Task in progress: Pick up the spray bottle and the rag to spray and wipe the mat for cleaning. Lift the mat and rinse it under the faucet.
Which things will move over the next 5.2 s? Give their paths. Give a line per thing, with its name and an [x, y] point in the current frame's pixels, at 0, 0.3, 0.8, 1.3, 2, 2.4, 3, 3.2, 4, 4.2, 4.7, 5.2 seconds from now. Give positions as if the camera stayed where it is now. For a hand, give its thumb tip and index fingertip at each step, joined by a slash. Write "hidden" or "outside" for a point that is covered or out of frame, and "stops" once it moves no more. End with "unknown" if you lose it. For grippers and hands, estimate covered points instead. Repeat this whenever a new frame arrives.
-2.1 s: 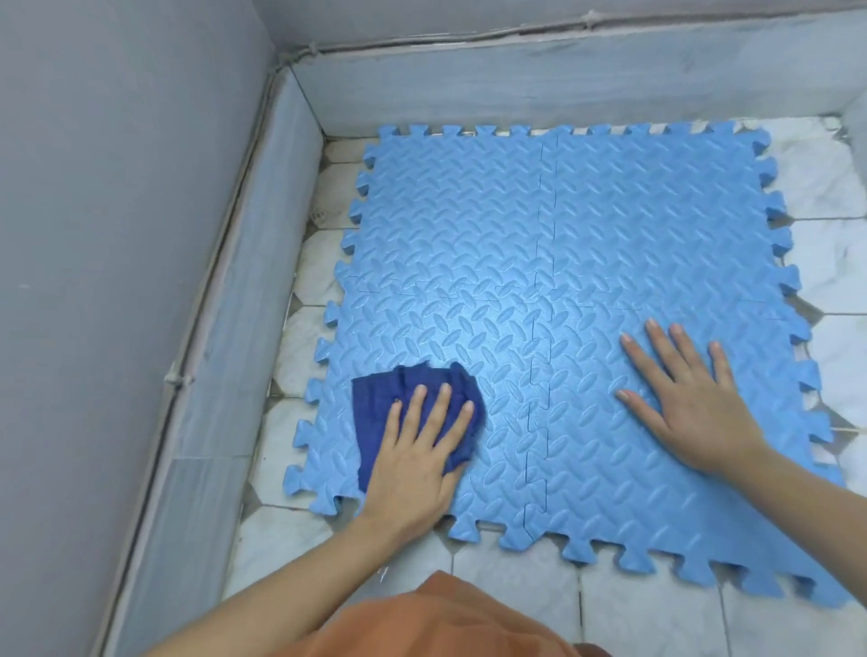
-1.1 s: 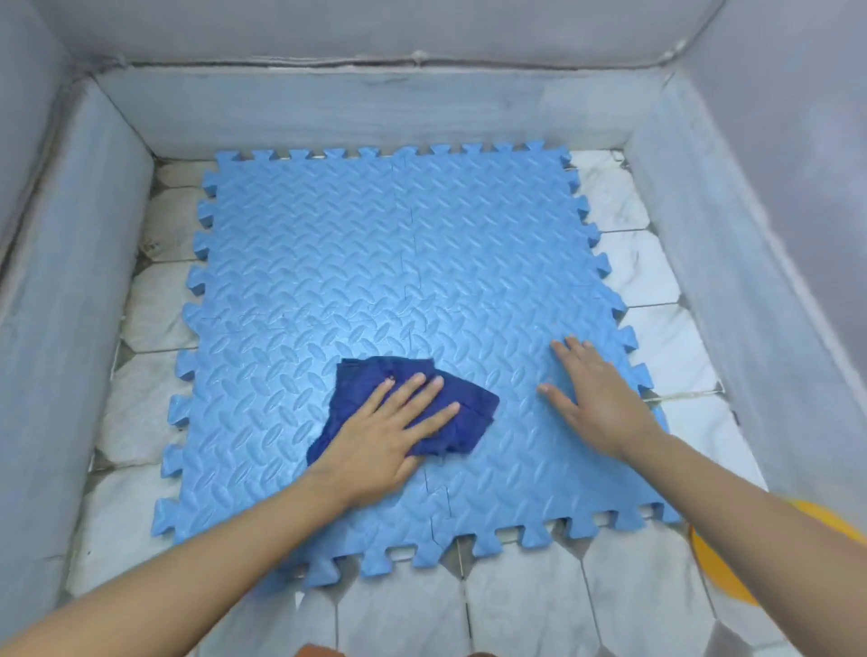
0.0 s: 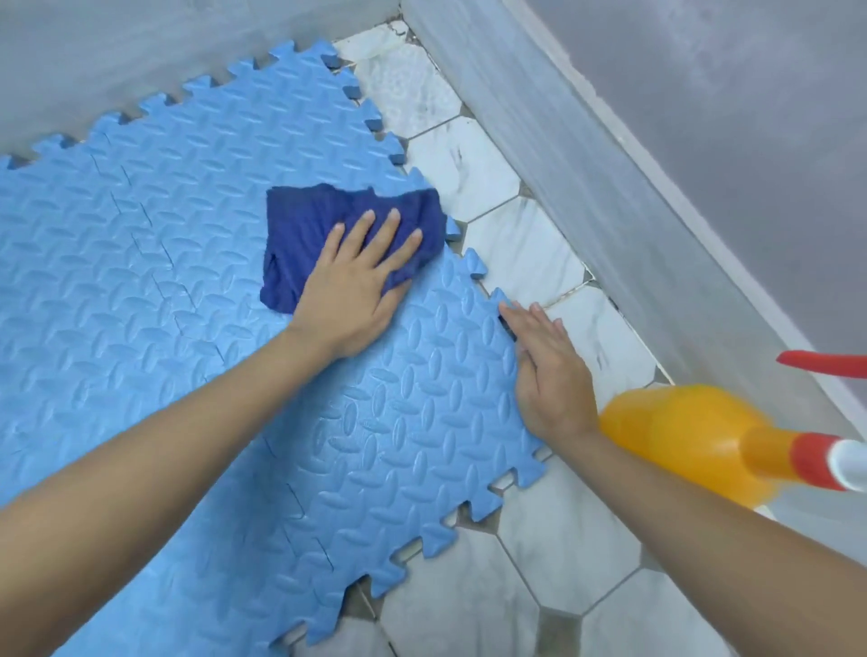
blue foam puzzle mat: [190, 312] [190, 312] [190, 312] [190, 312] [190, 312] [190, 312] [190, 312] [190, 312] [221, 345] [233, 331] [187, 343] outside
dark blue rag: [345, 244] [345, 391] [393, 320] [183, 312] [311, 362] [367, 374] [572, 463] [584, 489] [584, 489] [584, 489] hidden hidden
left hand: [403, 280]/[412, 233] [349, 453]/[399, 402] [420, 405]/[449, 353] [233, 358]/[235, 311] [334, 454]/[337, 390] [329, 471]/[378, 429] [653, 627]/[671, 548] [640, 597]/[665, 540] outside outside outside outside
right hand: [529, 346]/[506, 306] [528, 344]/[508, 305] [527, 342]/[507, 305] [527, 346]/[503, 307] [536, 346]/[514, 305] [531, 452]/[529, 405] [762, 590]/[740, 527] [748, 597]/[726, 533] [346, 256]/[392, 167] [343, 255]/[401, 181] [337, 130]/[400, 157] outside

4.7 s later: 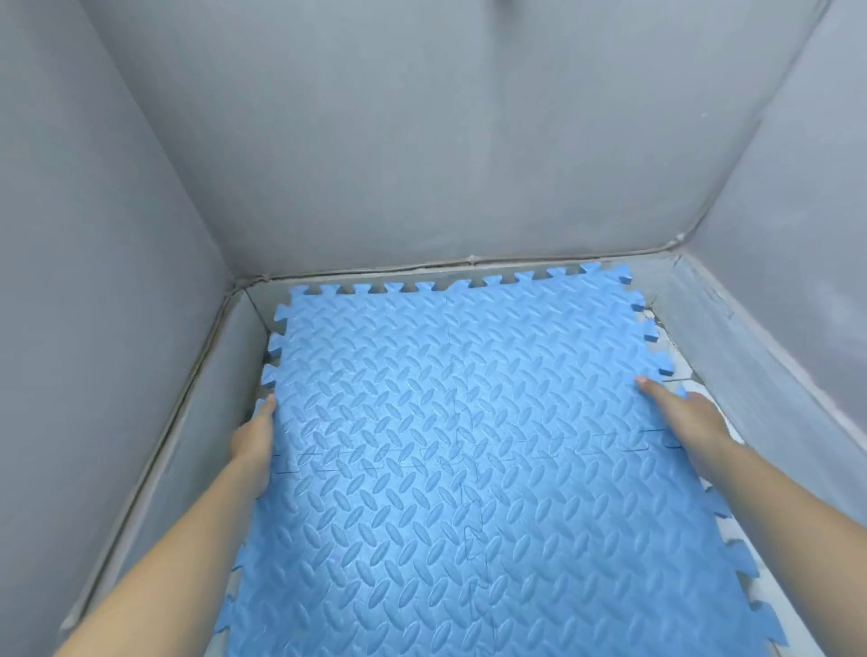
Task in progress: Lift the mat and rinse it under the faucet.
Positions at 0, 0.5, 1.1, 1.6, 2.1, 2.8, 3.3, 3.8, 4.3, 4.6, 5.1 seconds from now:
blue foam puzzle mat: [463, 458] [483, 336] [473, 293] [487, 290] [500, 293] [500, 287] [486, 287] [488, 283] [486, 285] [484, 286] [483, 292]
left hand: [278, 400]/[272, 420] [252, 266]/[250, 286] [294, 193]/[249, 216] [300, 193]/[267, 215] [313, 187]/[265, 200] [307, 177]/[281, 195] [296, 183]/[290, 195] [293, 173]/[268, 197] [295, 182]/[281, 197] [294, 185]/[281, 203] [293, 179]/[266, 204]
right hand: [636, 373]/[655, 395] [686, 257]/[714, 275] [659, 191]/[745, 144] outside outside [640, 15]/outside [437, 134]/[439, 78] [367, 383]/[351, 350] [618, 370]/[654, 340] [593, 127]/[612, 79] outside

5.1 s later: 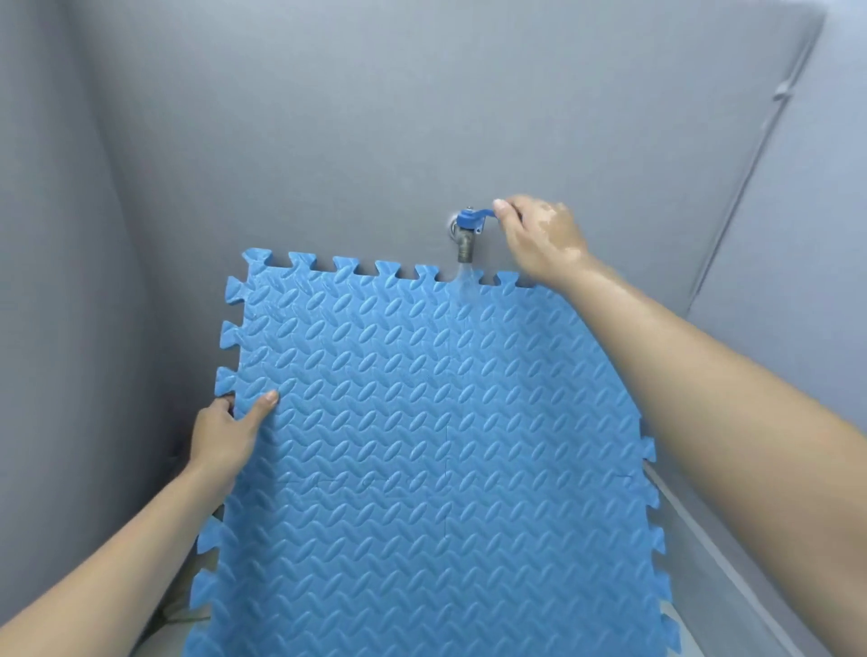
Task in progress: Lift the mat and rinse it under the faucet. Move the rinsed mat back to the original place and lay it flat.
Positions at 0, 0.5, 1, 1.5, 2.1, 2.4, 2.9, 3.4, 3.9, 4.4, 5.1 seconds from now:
blue foam puzzle mat: [444, 481] [451, 481] [456, 482] [454, 482] [439, 615] [439, 564] outside hidden hidden hidden hidden
left hand: [277, 381]/[243, 391] [276, 387]/[262, 399] [275, 388]/[264, 393] [277, 388]/[267, 391] [246, 453]/[178, 442] [128, 325]/outside unknown
right hand: [505, 200]/[507, 211] [483, 203]/[504, 214] [485, 202]/[501, 217] [512, 264]/[565, 226] [626, 440]/[669, 459] [700, 333]/[747, 346] outside unknown

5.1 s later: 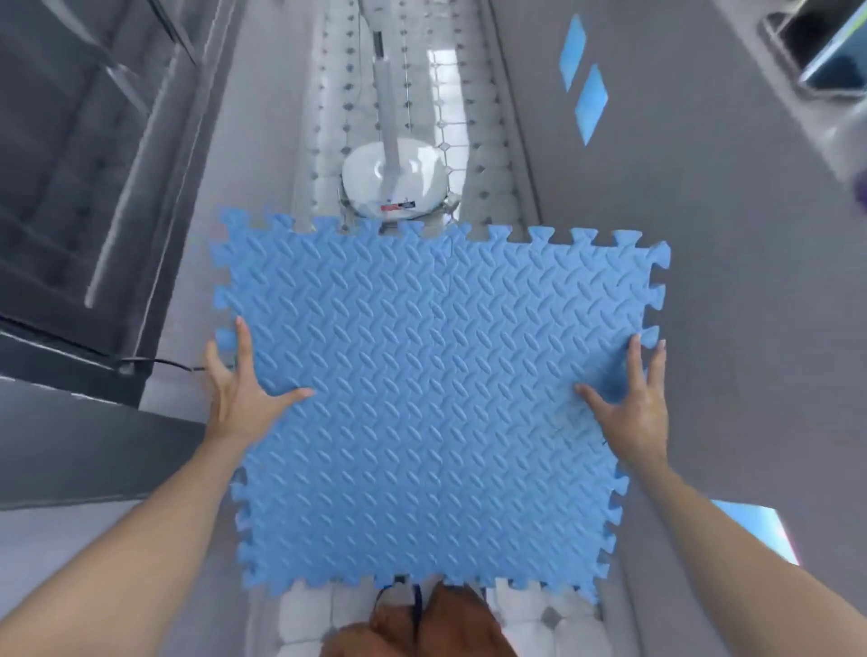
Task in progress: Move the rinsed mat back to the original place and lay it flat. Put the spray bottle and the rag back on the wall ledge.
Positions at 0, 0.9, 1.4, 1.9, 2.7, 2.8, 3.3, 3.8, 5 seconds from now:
blue foam puzzle mat: [433, 420] [426, 436] [426, 436] [426, 436] [426, 436] [426, 436] [426, 436] hidden hidden
left hand: [315, 387]/[237, 315] [360, 406]/[332, 375] [379, 431]/[368, 399] [400, 434]/[386, 400] [590, 650]/[595, 606] outside outside outside outside
right hand: [579, 384]/[642, 333] [485, 418]/[498, 388] [483, 436]/[502, 408] [499, 476]/[521, 455] outside outside outside outside unknown

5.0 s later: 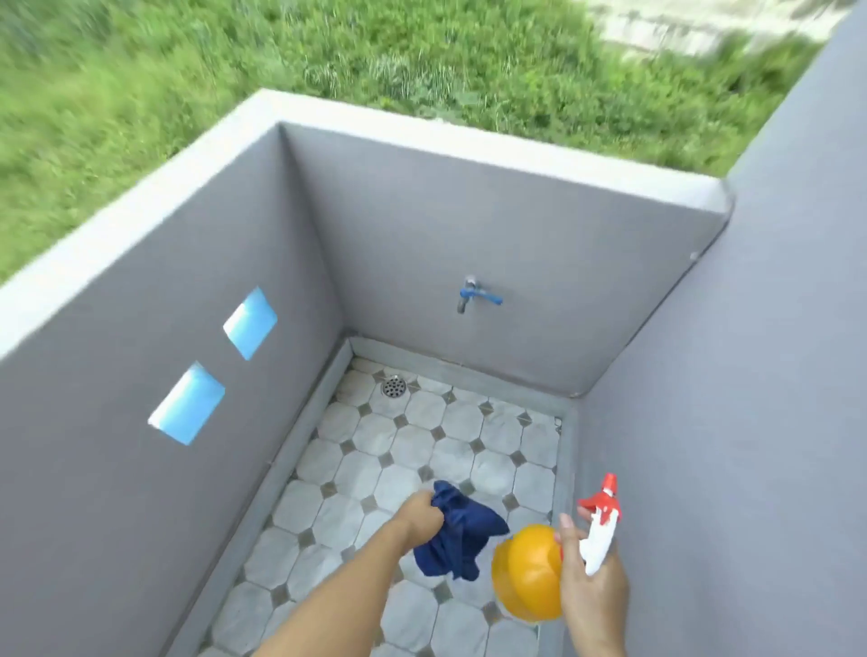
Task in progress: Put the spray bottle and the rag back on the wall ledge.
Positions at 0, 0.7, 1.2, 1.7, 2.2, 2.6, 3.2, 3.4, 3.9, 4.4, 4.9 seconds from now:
dark blue rag: [458, 531] [407, 144] [406, 44] [435, 34] [447, 27] [470, 40] [457, 126] [456, 112] [455, 141] [452, 124] [451, 126]
yellow spray bottle: [535, 569] [553, 265] [532, 112] [542, 101] [539, 102] [540, 106] [540, 108] [539, 109] [539, 111] [538, 118] [539, 110]
left hand: [435, 514]/[441, 524] [414, 115]/[416, 132] [423, 39]/[418, 38] [430, 17]/[440, 25] [457, 7]/[459, 20] [480, 28]/[473, 23] [431, 162]/[448, 145] [460, 131]/[456, 138] [449, 129]/[441, 118] [470, 145]/[476, 117] [464, 110]/[467, 97]
right hand: [564, 518]/[573, 507] [600, 79]/[577, 129] outside outside outside outside outside/[566, 2] outside/[566, 3] [566, 1]/[567, 5] [566, 9]/[572, 18] outside/[574, 12]

